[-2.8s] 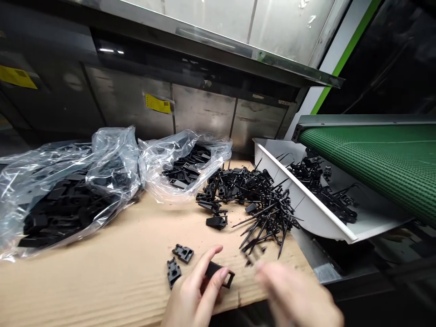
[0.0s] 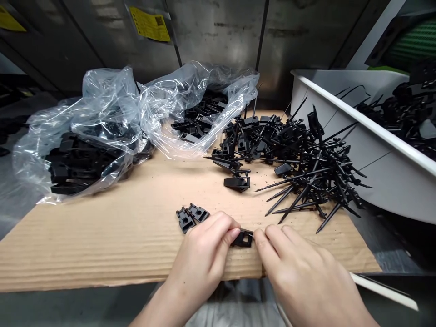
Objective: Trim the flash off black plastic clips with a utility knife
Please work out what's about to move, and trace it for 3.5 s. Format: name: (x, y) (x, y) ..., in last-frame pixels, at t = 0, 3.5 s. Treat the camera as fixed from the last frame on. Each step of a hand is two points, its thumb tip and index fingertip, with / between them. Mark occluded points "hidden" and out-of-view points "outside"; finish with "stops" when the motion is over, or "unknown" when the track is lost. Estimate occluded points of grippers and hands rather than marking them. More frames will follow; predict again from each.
long tapered black plastic clip: (242, 239) (247, 248)
left hand: (234, 228)/(238, 246) (246, 249)/(254, 257)

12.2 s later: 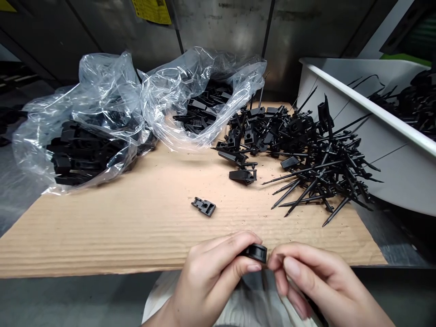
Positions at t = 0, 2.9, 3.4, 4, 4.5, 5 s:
utility knife with white handle: hidden hidden hidden (273, 240) (269, 252) (282, 253)
short black plastic clip: (204, 206) (201, 211) (251, 247) (253, 260) (251, 251) (252, 246)
left hand: (256, 261)/(266, 252) (205, 218)/(214, 212) (246, 251)/(261, 240) (254, 262)/(264, 249) (249, 257)/(260, 245) (252, 251)/(262, 241)

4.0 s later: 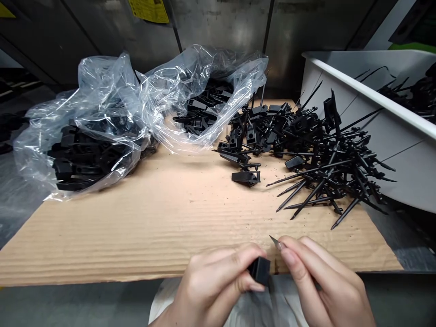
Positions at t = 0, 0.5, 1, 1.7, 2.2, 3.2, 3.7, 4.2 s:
utility knife with white handle: (279, 245) (276, 259) (290, 260) (293, 254) (272, 254) (274, 259) (275, 262) (277, 272)
short black plastic clip: (260, 270) (258, 261) (259, 255) (254, 250) (252, 254) (257, 268) (261, 270) (262, 278)
left hand: (261, 272)/(271, 257) (255, 265)/(266, 252) (257, 259)/(268, 248) (256, 273)/(262, 251) (252, 258)/(270, 255) (251, 264)/(269, 262) (246, 264)/(261, 262) (255, 272)/(269, 268)
right hand: (284, 261)/(273, 257) (284, 256)/(276, 274) (288, 254)/(278, 269) (300, 265)/(287, 251) (275, 262)/(266, 251) unknown

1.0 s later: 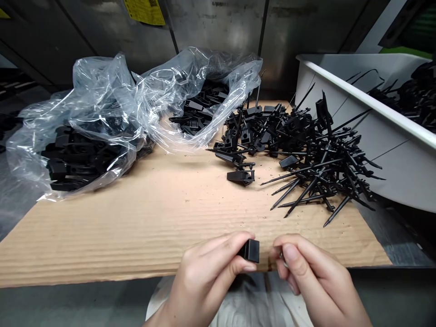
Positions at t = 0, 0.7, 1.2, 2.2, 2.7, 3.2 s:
utility knife with white handle: (282, 256) (285, 250) (265, 250) (267, 255) (268, 258) (269, 268)
short black plastic clip: (250, 251) (244, 242) (244, 249) (249, 261) (253, 264) (254, 271)
left hand: (250, 255)/(260, 244) (248, 268)/(255, 247) (245, 254)/(261, 251) (244, 260)/(261, 258) (239, 261)/(253, 258) (248, 269)/(261, 264)
right hand: (280, 250)/(271, 265) (292, 261)/(279, 248) (268, 259)/(259, 248) unknown

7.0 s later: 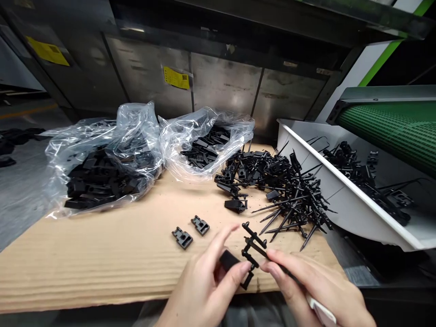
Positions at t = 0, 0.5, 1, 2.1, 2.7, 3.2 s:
utility knife with white handle: (317, 307) (349, 219) (253, 259) (252, 261) (262, 246) (251, 259)
black plastic sprue runner: (254, 247) (308, 236) stops
long tapered black plastic clip: (236, 269) (239, 255) (237, 257) (239, 257) (238, 257) (232, 257)
left hand: (238, 257)/(234, 223) (234, 257)/(243, 259) (230, 263)/(241, 258) (229, 264)/(241, 256) (229, 262)/(241, 259) (225, 248)/(226, 263)
right hand: (269, 265)/(260, 257) (328, 210)/(332, 195) (261, 268)/(250, 258) (260, 269)/(250, 262) (262, 256)/(256, 243) (263, 270)/(251, 255)

